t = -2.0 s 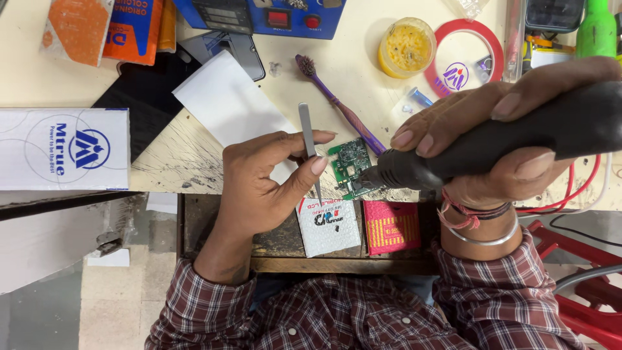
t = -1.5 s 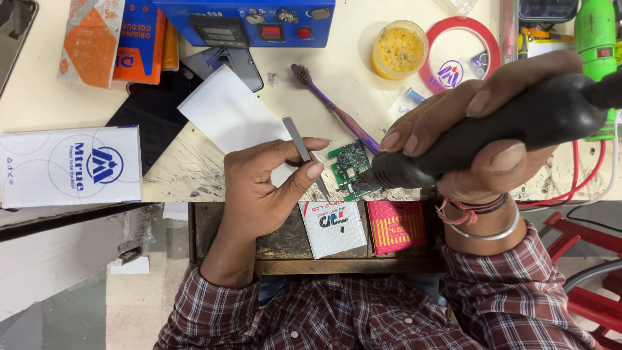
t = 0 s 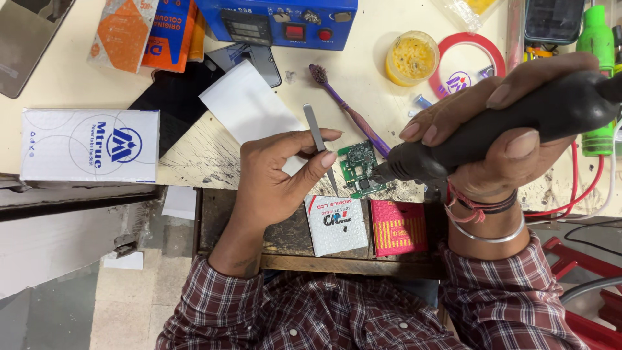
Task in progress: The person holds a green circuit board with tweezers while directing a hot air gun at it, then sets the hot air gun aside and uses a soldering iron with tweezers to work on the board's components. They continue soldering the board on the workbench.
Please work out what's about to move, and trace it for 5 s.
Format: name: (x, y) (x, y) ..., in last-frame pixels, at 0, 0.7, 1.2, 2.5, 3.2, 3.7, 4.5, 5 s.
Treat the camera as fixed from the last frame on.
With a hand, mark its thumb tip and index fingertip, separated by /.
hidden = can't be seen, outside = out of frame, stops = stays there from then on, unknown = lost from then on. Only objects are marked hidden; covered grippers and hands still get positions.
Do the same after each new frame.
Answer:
black hot air gun: (496, 131) (493, 129) (492, 128) (497, 137) (490, 141) (490, 141) (488, 138) (464, 140)
metal tweezers: (321, 148) (326, 146) (327, 145) (330, 158) (328, 164) (324, 160) stops
left hand: (334, 154)/(334, 133) (340, 152)/(339, 131) (341, 151)/(340, 130) (344, 162)/(338, 156) (345, 177)/(339, 164) (342, 173)/(334, 160) (339, 163)/(332, 153) (339, 167)/(334, 155)
right hand: (522, 147)/(507, 91) (522, 144)/(505, 93) (526, 143)/(505, 93) (532, 135)/(511, 95) (526, 135)/(505, 89) (526, 137)/(502, 91) (518, 143)/(505, 94) (503, 131)/(487, 102)

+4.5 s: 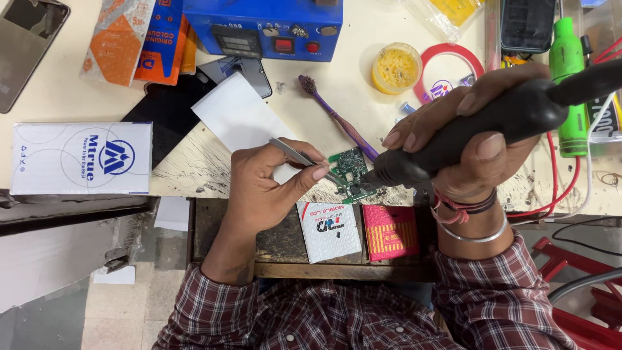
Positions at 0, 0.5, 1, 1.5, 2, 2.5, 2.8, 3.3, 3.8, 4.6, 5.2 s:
black hot air gun: (465, 139) (443, 142) (443, 141) (443, 141) (440, 141) (457, 143) (452, 140) (445, 137) (443, 138) (445, 134) (446, 133)
left hand: (325, 169)/(317, 159) (324, 172)/(320, 161) (331, 176)/(324, 165) (332, 179)/(325, 166) (330, 180)/(325, 169) (330, 180)/(326, 170) (327, 177)/(322, 165) (326, 176)/(317, 167) (327, 174)/(319, 162) stops
right hand: (491, 143)/(479, 97) (479, 132)/(464, 105) (472, 131)/(462, 101) (475, 126)/(461, 103) (474, 121)/(460, 106) (487, 146)/(477, 98) (479, 145)/(472, 96) (472, 145)/(467, 94) (470, 147)/(461, 97) (474, 143)/(461, 97) (474, 140)/(463, 94)

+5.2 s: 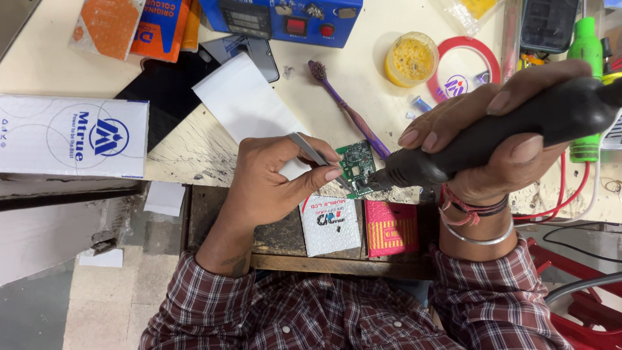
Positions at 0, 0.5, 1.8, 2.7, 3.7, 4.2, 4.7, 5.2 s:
black hot air gun: (489, 139) (494, 137) (480, 136) (495, 134) (497, 131) (506, 127) stops
right hand: (529, 151)/(509, 95) (535, 151)/(514, 94) (517, 146)/(490, 98) (535, 144)/(507, 97) (542, 140)/(508, 98) (556, 133)/(513, 95) (557, 133)/(512, 95) (565, 131)/(518, 96)

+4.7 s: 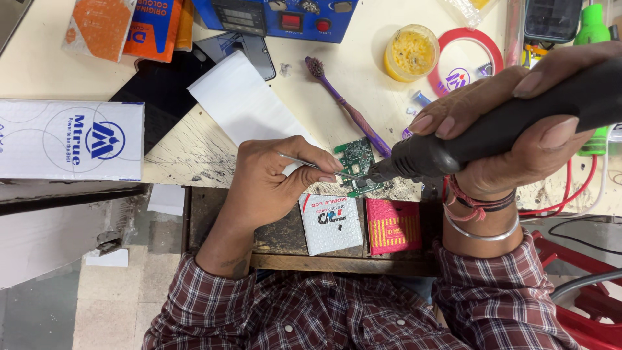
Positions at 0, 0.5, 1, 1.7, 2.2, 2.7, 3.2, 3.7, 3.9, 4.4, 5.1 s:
black hot air gun: (513, 122) (518, 123) (516, 122) (506, 124) (498, 127) (498, 126) (498, 126) (505, 120) (502, 119) (495, 124) (503, 121)
right hand: (569, 128)/(519, 88) (579, 126)/(526, 89) (570, 127)/(522, 91) (556, 128)/(526, 78) (546, 134)/(508, 87) (548, 132)/(518, 81) (550, 133)/(522, 80) (547, 130)/(518, 83) (545, 129)/(514, 88) (540, 129)/(518, 79) (545, 130)/(512, 90)

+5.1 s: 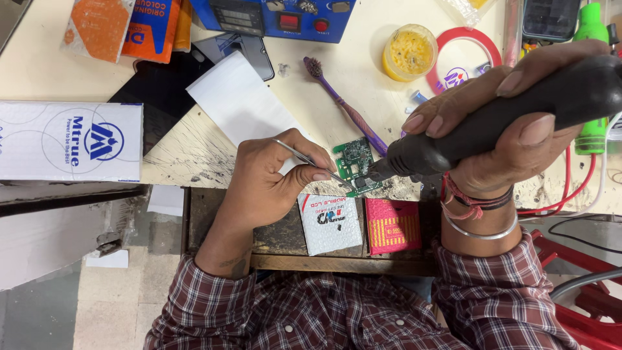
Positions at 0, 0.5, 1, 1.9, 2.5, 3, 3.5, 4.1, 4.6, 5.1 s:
black hot air gun: (500, 122) (493, 121) (491, 124) (492, 124) (496, 124) (495, 124) (492, 126) (493, 125) (487, 127) (475, 128)
metal tweezers: (313, 162) (311, 161) (312, 163) (312, 162) (312, 162) (312, 162) (312, 163) (313, 162) (311, 162) (310, 149)
right hand: (541, 131)/(508, 91) (537, 129)/(506, 90) (541, 124)/(508, 84) (537, 130)/(505, 88) (537, 133)/(516, 85) (541, 129)/(513, 86) (538, 129)/(505, 89) (538, 128)/(508, 84) (536, 128)/(506, 86) (544, 129)/(492, 89)

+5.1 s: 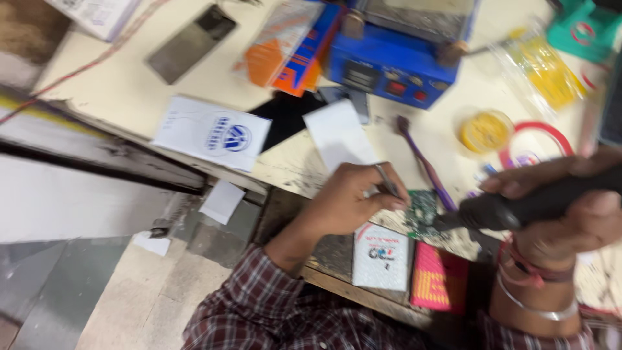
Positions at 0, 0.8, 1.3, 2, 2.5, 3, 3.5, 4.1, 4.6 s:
black hot air gun: (544, 204) (522, 200) outside outside outside outside outside outside outside
metal tweezers: (391, 187) (392, 192) (361, 197) (355, 219) (376, 224) (385, 229) (390, 231) (396, 237) (399, 235)
left hand: (403, 204)/(404, 197) (400, 203)/(398, 197) (376, 206)/(374, 198) (372, 224)/(365, 214) (394, 229)/(387, 222) (403, 237)/(394, 227) (406, 238)/(398, 230) (408, 242)/(406, 237) (411, 242)/(407, 233)
right hand: (611, 217)/(564, 177) (543, 189)/(538, 184) outside outside outside outside outside outside outside

